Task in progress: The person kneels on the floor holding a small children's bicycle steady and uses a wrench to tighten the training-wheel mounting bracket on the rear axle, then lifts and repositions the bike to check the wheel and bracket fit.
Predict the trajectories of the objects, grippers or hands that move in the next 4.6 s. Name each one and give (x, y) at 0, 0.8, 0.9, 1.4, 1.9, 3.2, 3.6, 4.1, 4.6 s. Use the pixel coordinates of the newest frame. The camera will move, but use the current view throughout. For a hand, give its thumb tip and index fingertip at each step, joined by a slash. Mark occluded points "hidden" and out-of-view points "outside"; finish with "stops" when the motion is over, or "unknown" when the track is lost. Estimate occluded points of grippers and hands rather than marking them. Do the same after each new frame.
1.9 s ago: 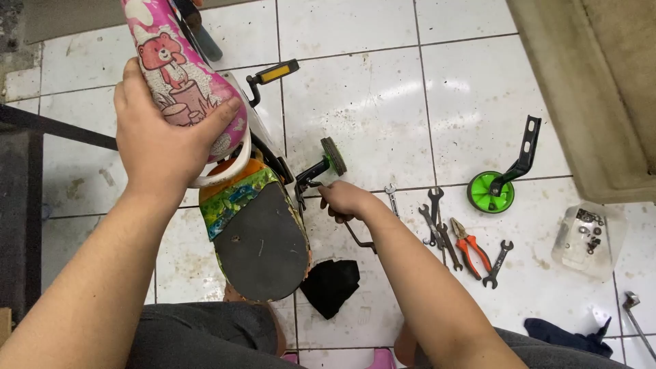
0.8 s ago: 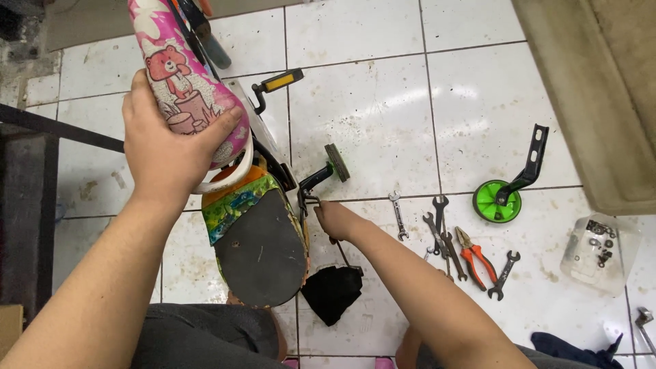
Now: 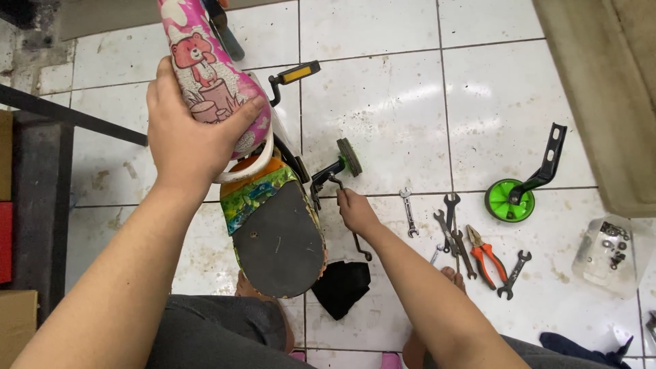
long offset ring wrench: (350, 218) (350, 218) (348, 217) (344, 226) (363, 223) (343, 217) (353, 224) (347, 225) (341, 220)
right hand: (339, 194)/(341, 206) (344, 208)/(349, 219) (343, 209)/(345, 220) (328, 204)/(333, 212) (348, 201)/(350, 213) (332, 201)/(338, 202) (339, 203)/(342, 213) (338, 208)/(343, 222) (329, 202)/(335, 205)

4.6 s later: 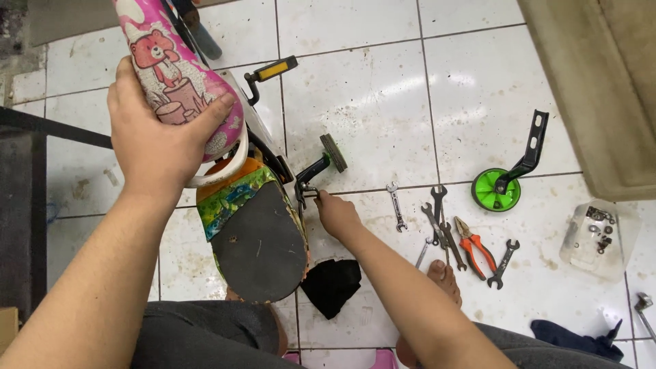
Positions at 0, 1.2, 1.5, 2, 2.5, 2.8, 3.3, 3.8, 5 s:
long offset ring wrench: (330, 218) (324, 196) (325, 197) (347, 209) (339, 191) (351, 166) (317, 148) (319, 150) (312, 146)
right hand: (317, 201)/(323, 203) (305, 186)/(307, 193) (305, 184)/(307, 192) (328, 188)/(329, 201) (343, 187)/(343, 194) (336, 171)/(336, 174) (300, 158)/(304, 158) (300, 159)/(305, 161) (308, 158)/(317, 160)

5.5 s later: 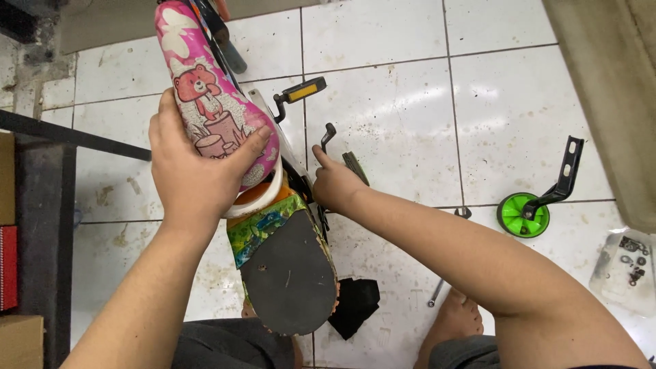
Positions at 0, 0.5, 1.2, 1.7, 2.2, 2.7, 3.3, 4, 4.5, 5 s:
long offset ring wrench: (323, 165) (321, 163) (330, 178) (336, 183) (331, 194) (350, 245) (355, 233) (347, 224) (381, 235) (415, 210)
left hand: (261, 130)/(175, 89) (260, 130)/(178, 87) (263, 132)/(171, 92) (262, 127)/(167, 91) (258, 128)/(164, 93) (253, 127)/(159, 91) (251, 128)/(167, 91) (255, 126)/(171, 89) (259, 126)/(169, 92) (257, 128)/(167, 96)
right hand: (333, 189)/(339, 189) (334, 187)/(338, 189) (319, 199)/(330, 205) (334, 218)/(328, 206) (359, 136)/(314, 155) (347, 257)/(346, 268) (335, 213)/(336, 214) (323, 205)/(323, 208) (360, 214)/(358, 228) (409, 216)/(410, 219)

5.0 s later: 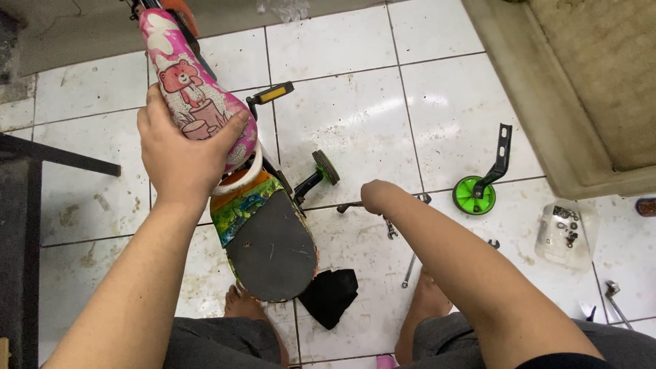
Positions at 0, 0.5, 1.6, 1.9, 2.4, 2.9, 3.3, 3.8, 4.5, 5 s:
long offset ring wrench: (381, 202) (334, 178) (303, 181) (308, 176) (310, 180) (316, 202) (320, 217) (325, 232) (329, 240) (340, 227)
right hand: (376, 207)/(378, 210) (342, 171)/(345, 176) (312, 167)/(307, 170) (312, 168)/(316, 160) (319, 160)/(323, 164) (309, 196)/(309, 196) (312, 191)/(312, 195) (335, 259)/(334, 263) (318, 234)/(319, 240) (326, 215)/(324, 212)

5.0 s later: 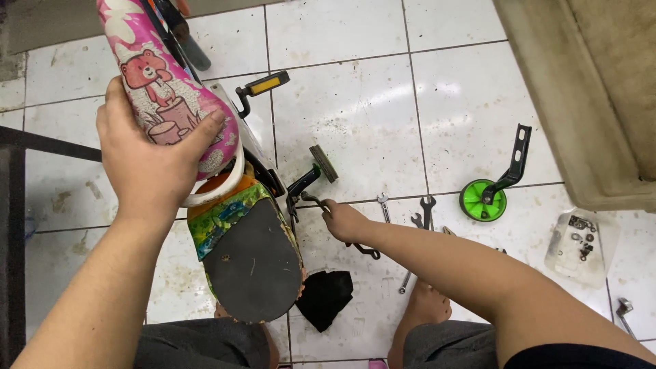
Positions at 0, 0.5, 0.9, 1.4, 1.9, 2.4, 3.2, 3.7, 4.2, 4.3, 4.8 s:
long offset ring wrench: (341, 227) (330, 195) (313, 191) (315, 207) (317, 225) (323, 235) (321, 232) (324, 236) (324, 208) (325, 206) (329, 211)
right hand: (326, 215)/(325, 210) (342, 198)/(346, 206) (325, 191)/(328, 193) (320, 208)/(320, 213) (310, 222)/(306, 223) (314, 228)/(305, 211) (308, 223)/(302, 217) (312, 220)/(311, 220) (320, 206)/(318, 202) (324, 206)/(318, 206) (316, 199)/(312, 210)

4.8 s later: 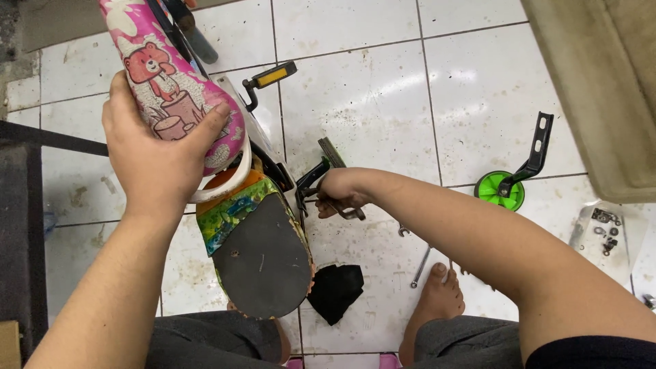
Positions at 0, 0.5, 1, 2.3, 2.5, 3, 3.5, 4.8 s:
long offset ring wrench: (337, 207) (329, 209) (332, 228) (338, 217) (336, 214) (334, 229) (330, 228) (341, 221)
right hand: (324, 195)/(320, 206) (314, 199)/(317, 210) (322, 222)/(320, 212) (325, 207)/(328, 220) (322, 208)/(330, 218) (323, 213)/(331, 225) (327, 227)/(328, 228) (327, 211)/(336, 224)

